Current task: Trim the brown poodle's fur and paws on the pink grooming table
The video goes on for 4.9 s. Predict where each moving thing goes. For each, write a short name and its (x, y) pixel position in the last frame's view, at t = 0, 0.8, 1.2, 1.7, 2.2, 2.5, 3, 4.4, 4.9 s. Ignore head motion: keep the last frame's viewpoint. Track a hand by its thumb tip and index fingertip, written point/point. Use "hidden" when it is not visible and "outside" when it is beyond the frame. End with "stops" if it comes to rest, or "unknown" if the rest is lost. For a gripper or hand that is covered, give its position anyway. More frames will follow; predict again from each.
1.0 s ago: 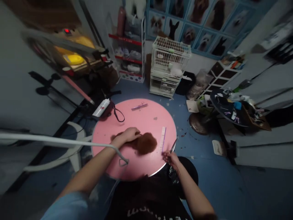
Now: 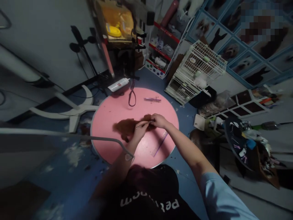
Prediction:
brown poodle: (134, 128) (134, 129) (136, 130) (136, 132) (134, 131) (136, 132) (137, 131) (133, 133) (133, 134)
curved grooming scissors: (149, 122) (145, 116) (149, 124) (150, 126) (153, 128) (155, 130) (156, 133) (156, 128) (156, 127)
left hand: (148, 123)/(148, 123) (146, 130)/(144, 123) (148, 138)/(149, 139) (146, 142)/(145, 141) (141, 141)/(143, 139) (142, 143)/(144, 140) (140, 142)/(143, 141) (137, 137)/(137, 144) unknown
right hand: (149, 124)/(150, 124) (148, 122)/(150, 124) (149, 131)/(150, 133) (149, 134)/(150, 136) (149, 138)/(151, 139) (149, 140)/(151, 141) (150, 142)/(153, 145) (154, 132)/(155, 132) (99, 81)/(100, 78)

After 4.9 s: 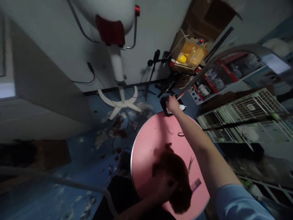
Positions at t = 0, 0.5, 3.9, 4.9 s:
brown poodle: (176, 170) (174, 170) (183, 168) (182, 167)
small metal forceps: hidden (175, 102) hidden (192, 198)
right hand: (167, 102)/(168, 99) (178, 102)/(177, 104) unknown

